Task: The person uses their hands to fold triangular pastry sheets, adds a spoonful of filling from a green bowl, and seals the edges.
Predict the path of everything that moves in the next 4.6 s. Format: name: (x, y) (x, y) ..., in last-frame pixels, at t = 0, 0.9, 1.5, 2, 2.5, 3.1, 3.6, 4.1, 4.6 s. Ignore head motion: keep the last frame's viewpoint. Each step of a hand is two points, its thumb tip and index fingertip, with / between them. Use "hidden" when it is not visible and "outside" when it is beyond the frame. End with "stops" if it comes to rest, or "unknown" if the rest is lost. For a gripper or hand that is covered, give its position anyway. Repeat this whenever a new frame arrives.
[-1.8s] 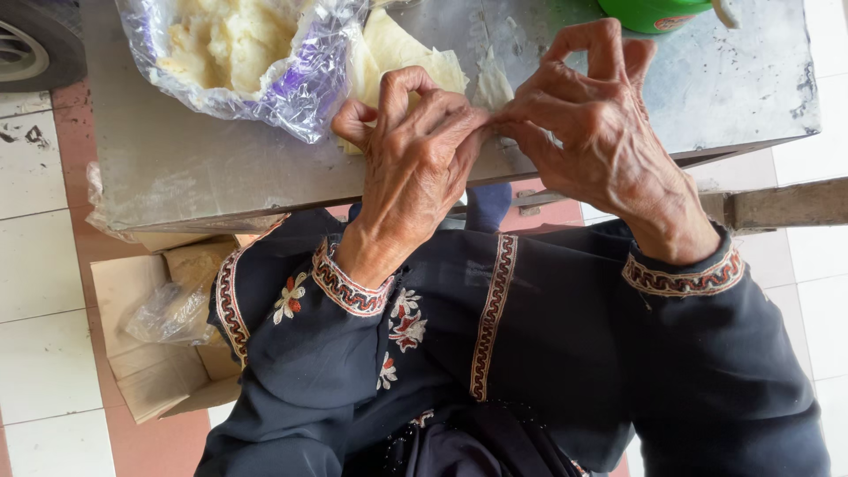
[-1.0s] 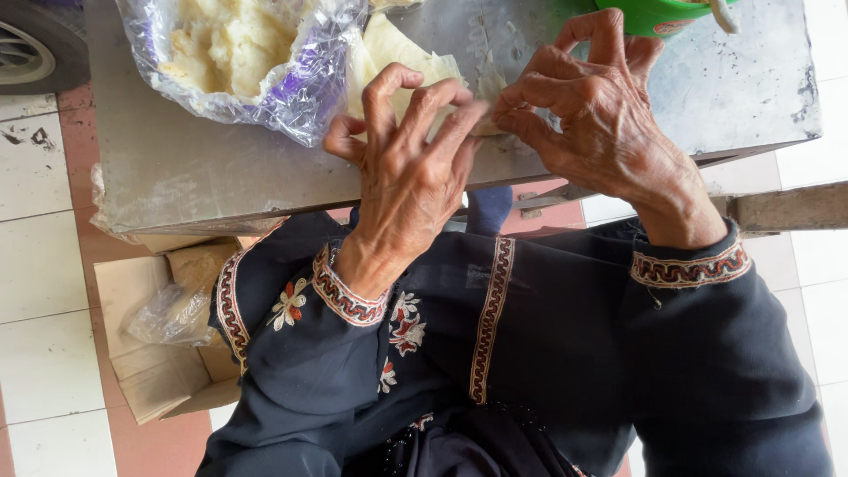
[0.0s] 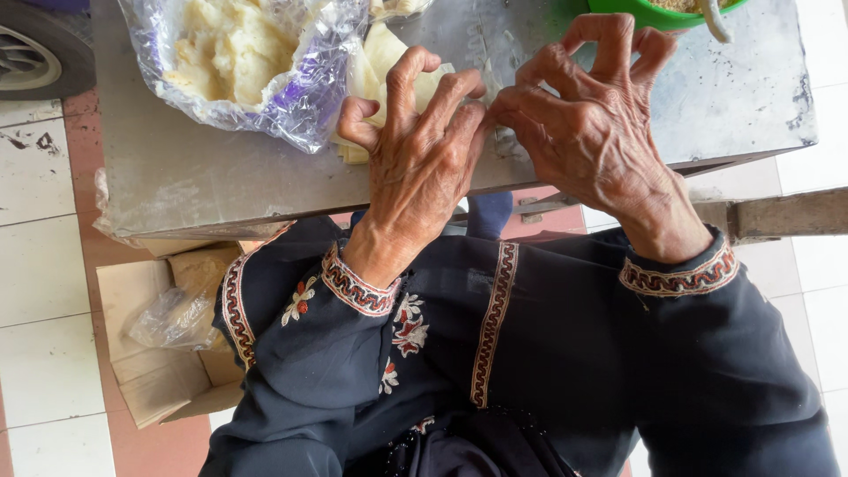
small rolled pastry: (488, 106) hidden hidden (490, 94) (476, 74) (493, 56) (504, 70) hidden hidden
left hand: (472, 124)/(469, 118) (468, 123)/(474, 114) (463, 113)/(476, 104) (467, 118)/(469, 103) (444, 105)/(445, 57) (434, 105)/(424, 56) (415, 92)/(382, 32) (317, 79)/(240, 46) (380, 103)/(340, 52)
right hand: (510, 121)/(506, 113) (509, 113)/(513, 109) (507, 119)/(507, 96) (518, 109)/(505, 90) (520, 102)/(504, 67) (518, 72)/(506, 56) (502, 80)/(514, 56) outside (441, 122)/(449, 100)

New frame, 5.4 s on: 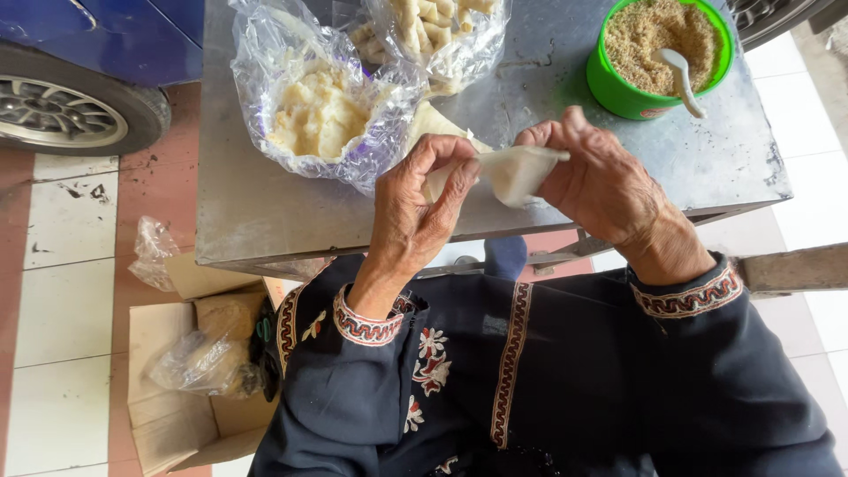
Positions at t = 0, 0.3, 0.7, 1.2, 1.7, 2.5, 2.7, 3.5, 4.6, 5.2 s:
triangular pastry sheet: (518, 172) (476, 175) (518, 168) (555, 154) (549, 157) (535, 191) (551, 166) (519, 161) (540, 135) (534, 149)
left hand: (478, 166)/(470, 156) (475, 147)/(464, 138) (490, 148)/(481, 141) (531, 149)/(511, 105) (516, 138)/(509, 123) (513, 174)/(500, 162) (525, 200)/(523, 166) (515, 161)/(497, 96) (491, 158)/(493, 100) (512, 179)/(519, 154)
right hand: (579, 137)/(548, 144) (529, 196)/(501, 150) (513, 182)/(520, 147) (593, 152)/(572, 130) (579, 160)/(598, 105) (569, 190)/(581, 187) (547, 204)/(552, 203) (556, 180)/(548, 183) (579, 129)/(574, 125) (549, 187)/(545, 181)

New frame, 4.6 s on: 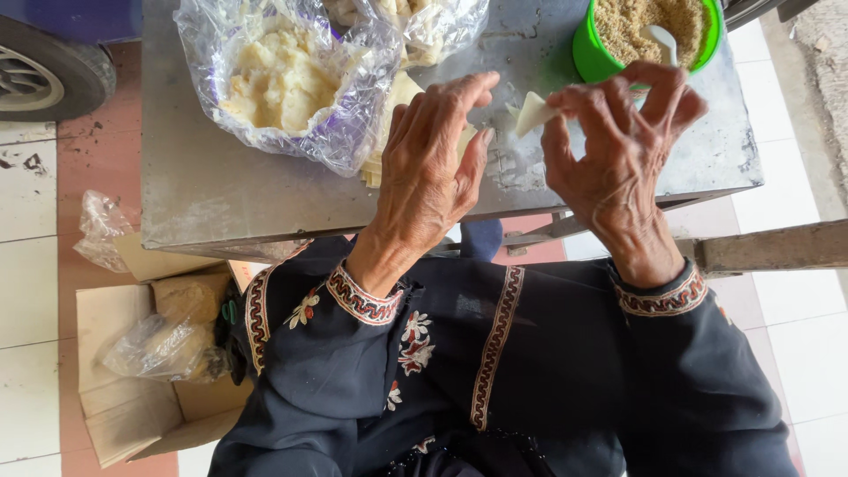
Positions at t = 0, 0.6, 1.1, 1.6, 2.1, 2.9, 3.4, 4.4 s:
triangular pastry sheet: (533, 114) (525, 129) (523, 149) stops
left hand: (482, 137)/(488, 72) (503, 161)/(512, 134) (514, 192)/(497, 183) (486, 197)/(479, 199) (490, 190)/(486, 190) (505, 191)/(491, 184) (505, 188)/(488, 188) (513, 189)/(511, 179)
right hand: (574, 108)/(571, 104) (540, 169)/(537, 164) (515, 153)/(520, 131) (336, 131)/(309, 117) (337, 122)/(318, 116) (337, 127)/(317, 110) (332, 121)/(307, 111) (561, 140)/(537, 120)

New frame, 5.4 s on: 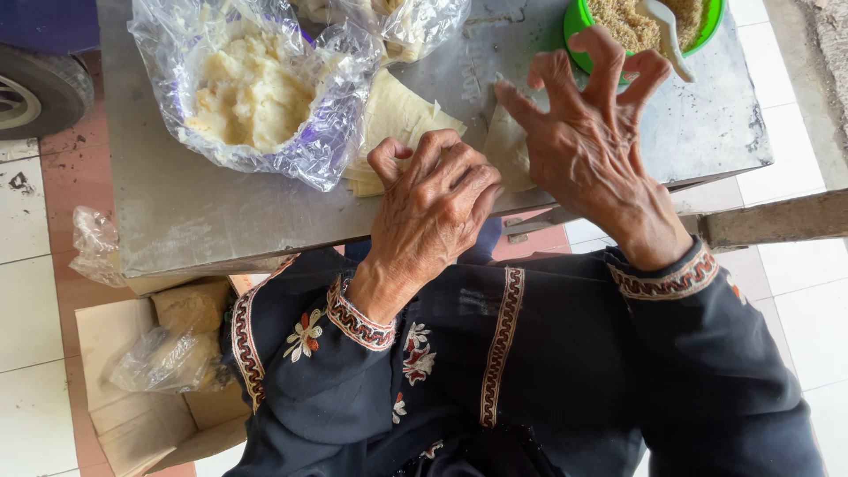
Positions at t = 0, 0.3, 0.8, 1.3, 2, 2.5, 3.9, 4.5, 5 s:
white plastic spoon: (668, 36) (668, 36) (668, 36) (668, 36) (668, 36) (668, 36) (580, 120) (568, 134) (694, 25)
left hand: (493, 187)/(492, 181) (489, 188)/(488, 180) (486, 188)/(487, 164) (482, 191)/(487, 164) (481, 190)/(485, 164) (478, 184)/(481, 167) (481, 197)/(466, 166) (475, 193)/(469, 177) (472, 183)/(471, 181)
right hand: (548, 118)/(509, 99) (546, 157)/(512, 138) (543, 138)/(513, 123) (548, 146)/(504, 137) (552, 140)/(544, 148) (653, 80)/(681, 46) (657, 85)/(626, 107) (637, 105)/(615, 122) (764, 32)/(731, 9)

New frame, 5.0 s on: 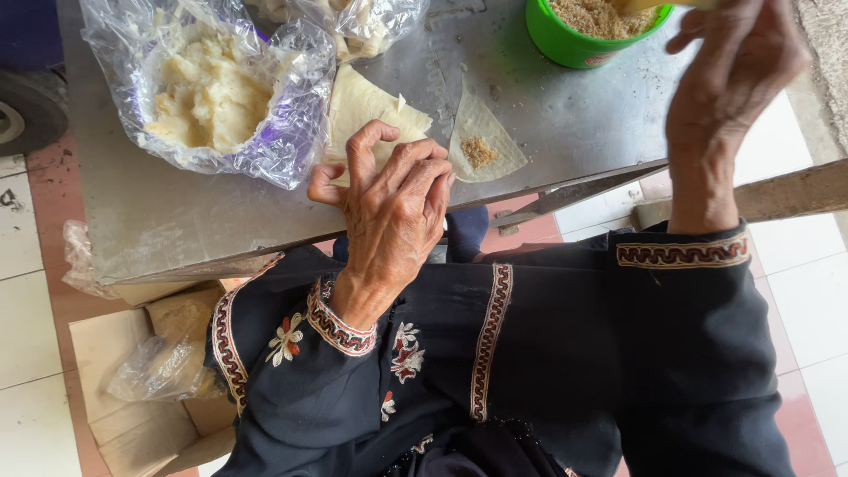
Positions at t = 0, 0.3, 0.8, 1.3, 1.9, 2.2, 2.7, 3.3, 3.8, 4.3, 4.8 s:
white plastic spoon: (662, 3) (637, 22) (632, 45) stops
left hand: (449, 175)/(447, 172) (448, 175)/(451, 170) (451, 172)/(457, 161) (461, 177)/(458, 168) (466, 173)/(467, 131) (461, 176)/(464, 127) (457, 169)/(463, 127) (466, 170)/(475, 131) (466, 173)/(474, 145) (473, 179)/(470, 133) (471, 171)/(473, 154)
right hand: (735, 6)/outside (626, 40)/(644, 21) (550, 168)/(548, 151) (511, 175)/(524, 147) (507, 170)/(518, 147) (502, 169)/(519, 153) (504, 164)/(514, 131) (502, 172)/(489, 147) (491, 184)/(482, 164) (492, 171)/(484, 159) (493, 164)/(487, 154)

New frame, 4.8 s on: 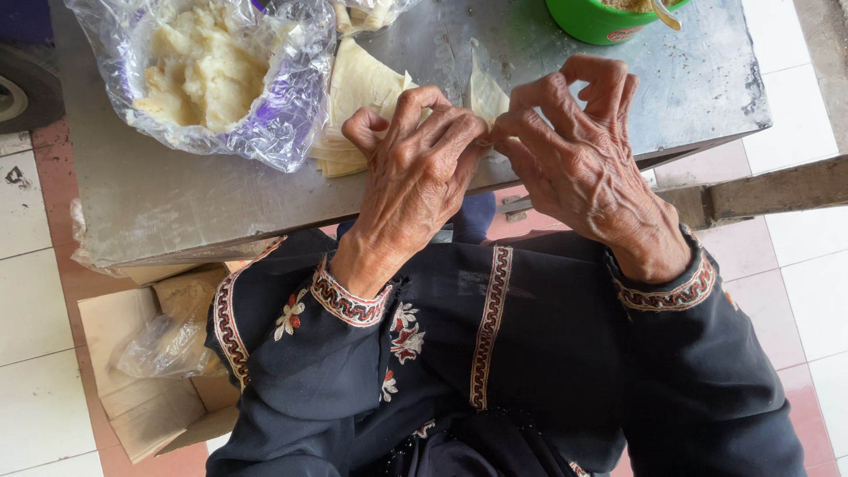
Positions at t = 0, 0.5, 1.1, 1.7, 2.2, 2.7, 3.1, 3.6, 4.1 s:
left hand: (481, 152)/(483, 134) (473, 124)/(480, 103) (475, 124)/(480, 116) (470, 125)/(476, 120) (471, 140)/(478, 120) (473, 135)/(479, 116) (468, 119)/(475, 105) (475, 125)/(475, 107) (474, 124)/(475, 93)
right hand: (504, 146)/(499, 134) (495, 123)/(501, 113) (517, 99)/(520, 95) (529, 111)/(526, 111) (509, 117)/(514, 109) (506, 130)/(513, 118) (502, 120)/(500, 109) (503, 112)/(498, 100) (501, 110)/(494, 106)

